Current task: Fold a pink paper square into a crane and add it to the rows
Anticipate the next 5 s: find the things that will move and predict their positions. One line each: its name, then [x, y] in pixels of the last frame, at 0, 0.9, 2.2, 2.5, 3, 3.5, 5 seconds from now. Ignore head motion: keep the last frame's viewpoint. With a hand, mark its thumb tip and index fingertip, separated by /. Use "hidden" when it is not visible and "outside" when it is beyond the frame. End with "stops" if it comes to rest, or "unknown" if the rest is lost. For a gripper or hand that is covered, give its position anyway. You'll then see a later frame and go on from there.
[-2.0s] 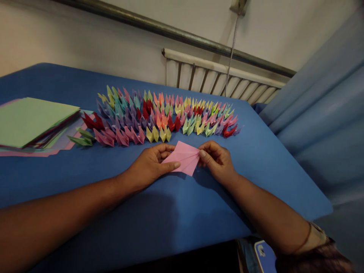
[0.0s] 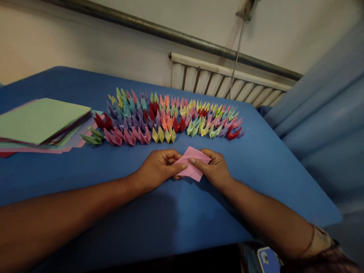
left hand: [191, 167]/[184, 166] [187, 160]/[182, 165] [188, 164]/[183, 167] [183, 158]/[180, 155] [188, 182]/[193, 169] [194, 189]/[192, 175] [188, 174]/[186, 177]
right hand: [188, 160]/[195, 165] [195, 156]/[199, 164] [191, 160]/[197, 164] [191, 163]/[196, 164] [191, 163]/[195, 161] [207, 165]/[204, 162] [203, 172]/[202, 174]

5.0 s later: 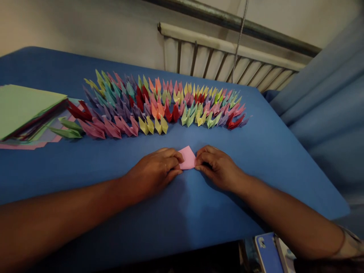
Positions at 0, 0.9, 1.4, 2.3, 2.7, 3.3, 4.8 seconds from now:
left hand: [181, 169]/[180, 173] [180, 164]/[176, 169] [179, 165]/[175, 168] [174, 170]/[178, 171] [174, 172]/[174, 175] unknown
right hand: [198, 167]/[197, 169] [197, 163]/[199, 166] [205, 160]/[207, 163] [196, 163]/[199, 165] [195, 163]/[197, 165] [196, 163]/[197, 164] [183, 147]/[192, 149]

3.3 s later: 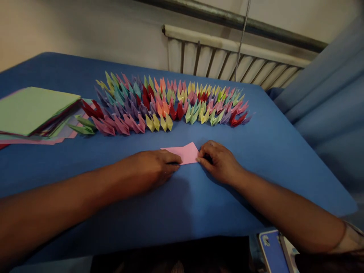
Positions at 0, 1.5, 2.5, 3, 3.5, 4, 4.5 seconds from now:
pink folded origami paper: [185, 154] [193, 151] [183, 157] [180, 158] [180, 158] [179, 154] [180, 155]
right hand: [199, 159]/[200, 159] [187, 143]/[195, 144] [193, 146]/[189, 144] [185, 166]/[180, 154] [183, 171]/[184, 162] [183, 162]/[183, 164] [186, 158]/[190, 161]

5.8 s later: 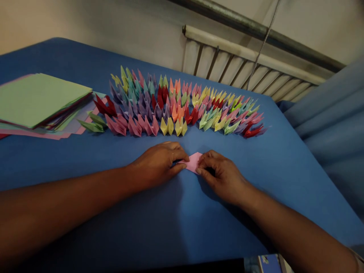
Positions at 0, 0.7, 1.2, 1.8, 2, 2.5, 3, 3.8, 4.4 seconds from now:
left hand: [185, 165]/[189, 164] [184, 163]/[188, 164] [185, 163]/[188, 164] [181, 159]/[182, 161] [184, 165]/[180, 163] [182, 168]/[195, 165] [181, 174]/[196, 167] [180, 178]/[195, 169] [179, 181]/[192, 167]
right hand: [199, 170]/[200, 176] [199, 163]/[201, 167] [200, 163]/[199, 163] [199, 169]/[194, 166] [200, 169]/[194, 167] [200, 165]/[197, 165] [203, 167]/[203, 164] [200, 165]/[201, 168] [201, 165]/[201, 168]

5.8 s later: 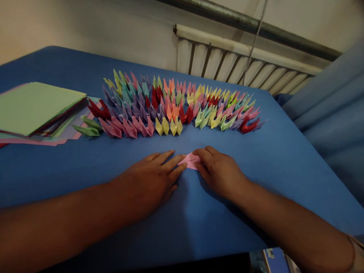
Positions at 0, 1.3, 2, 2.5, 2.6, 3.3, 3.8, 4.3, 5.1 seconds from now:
pink folded origami paper: [191, 161] [191, 160] [195, 160] [199, 166] stops
left hand: [176, 184]/[187, 166] [174, 197]/[183, 164] [188, 177]/[194, 168] [192, 172]/[195, 168] [194, 172]/[197, 167] [195, 173]/[194, 171] [199, 172]/[197, 169] [193, 163]/[192, 167] [191, 173]/[199, 168]
right hand: [198, 162]/[193, 157] [199, 174]/[194, 169] [197, 156]/[191, 153] [206, 165]/[205, 161] [206, 167]/[203, 160] [204, 177]/[201, 167] [203, 166]/[202, 168] [204, 160]/[206, 166] [202, 162]/[208, 163]

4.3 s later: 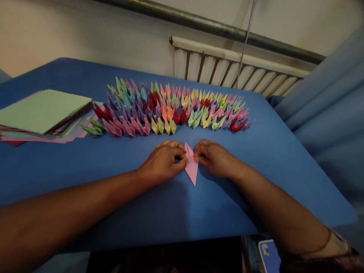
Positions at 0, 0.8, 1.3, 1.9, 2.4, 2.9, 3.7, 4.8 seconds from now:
left hand: [185, 160]/[184, 164] [182, 169]/[191, 164] [189, 174]/[199, 162] [180, 170]/[188, 165] [181, 162]/[185, 161] [189, 164]/[186, 167] [186, 162]/[183, 166] [187, 162]/[184, 164]
right hand: [196, 157]/[197, 162] [195, 159]/[200, 160] [201, 159]/[203, 159] [198, 148]/[200, 154] [198, 155]/[197, 157] [203, 166]/[195, 163] [196, 162]/[198, 165] [192, 159]/[198, 144]

